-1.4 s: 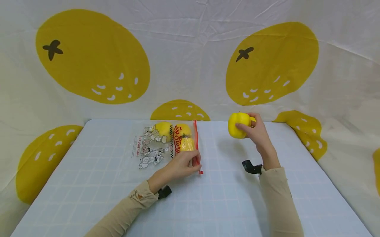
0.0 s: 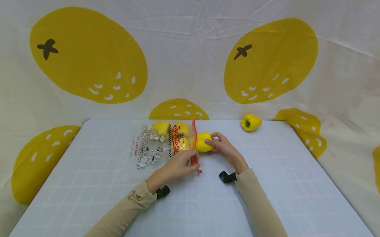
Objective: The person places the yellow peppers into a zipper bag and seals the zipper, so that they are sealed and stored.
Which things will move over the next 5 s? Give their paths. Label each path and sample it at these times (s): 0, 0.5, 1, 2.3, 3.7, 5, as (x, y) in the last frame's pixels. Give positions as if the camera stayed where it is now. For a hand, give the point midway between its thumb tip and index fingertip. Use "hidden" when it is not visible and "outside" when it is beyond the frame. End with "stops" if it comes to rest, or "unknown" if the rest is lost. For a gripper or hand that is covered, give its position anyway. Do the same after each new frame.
yellow bell pepper: (203, 142) (200, 145) (198, 147) (185, 146) (173, 160) (173, 160)
yellow bell pepper with green stem: (251, 122) (251, 122) (251, 122) (251, 122) (249, 123) (243, 136)
right hand: (208, 140) (204, 142) (203, 143) (199, 146) (245, 115) (244, 135)

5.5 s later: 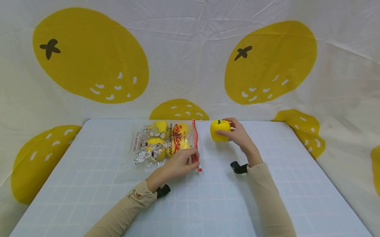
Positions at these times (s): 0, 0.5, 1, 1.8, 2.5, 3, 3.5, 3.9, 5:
yellow bell pepper with green stem: (220, 130) (205, 143) (201, 144) (196, 147) (193, 146) (190, 147) (188, 147) (183, 149) (181, 151)
right hand: (220, 126) (202, 136) (201, 140) (200, 143) (200, 143) (198, 146) (198, 147) stops

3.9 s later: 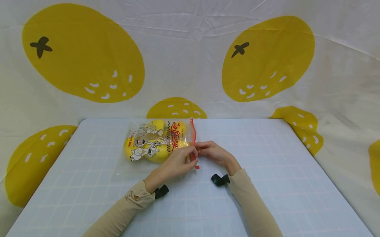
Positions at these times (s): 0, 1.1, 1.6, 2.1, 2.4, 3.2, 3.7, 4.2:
left hand: (197, 161) (197, 161) (197, 161) (197, 171) (197, 183) (196, 171) (196, 174) (191, 172)
right hand: (194, 149) (196, 148) (196, 149) (201, 150) (204, 162) (197, 166) stops

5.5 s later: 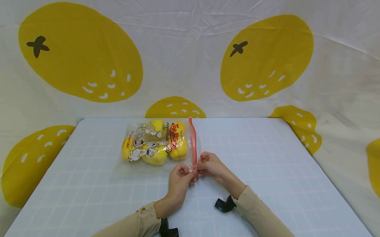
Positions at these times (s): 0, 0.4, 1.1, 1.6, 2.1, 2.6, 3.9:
right hand: (198, 165) (197, 164) (196, 171) (194, 171) (194, 170) (195, 161) (189, 151)

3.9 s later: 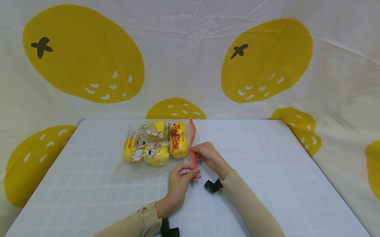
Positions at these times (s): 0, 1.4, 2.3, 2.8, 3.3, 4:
left hand: (195, 170) (195, 175) (195, 174) (193, 175) (123, 129) unknown
right hand: (190, 152) (187, 120) (192, 146) stops

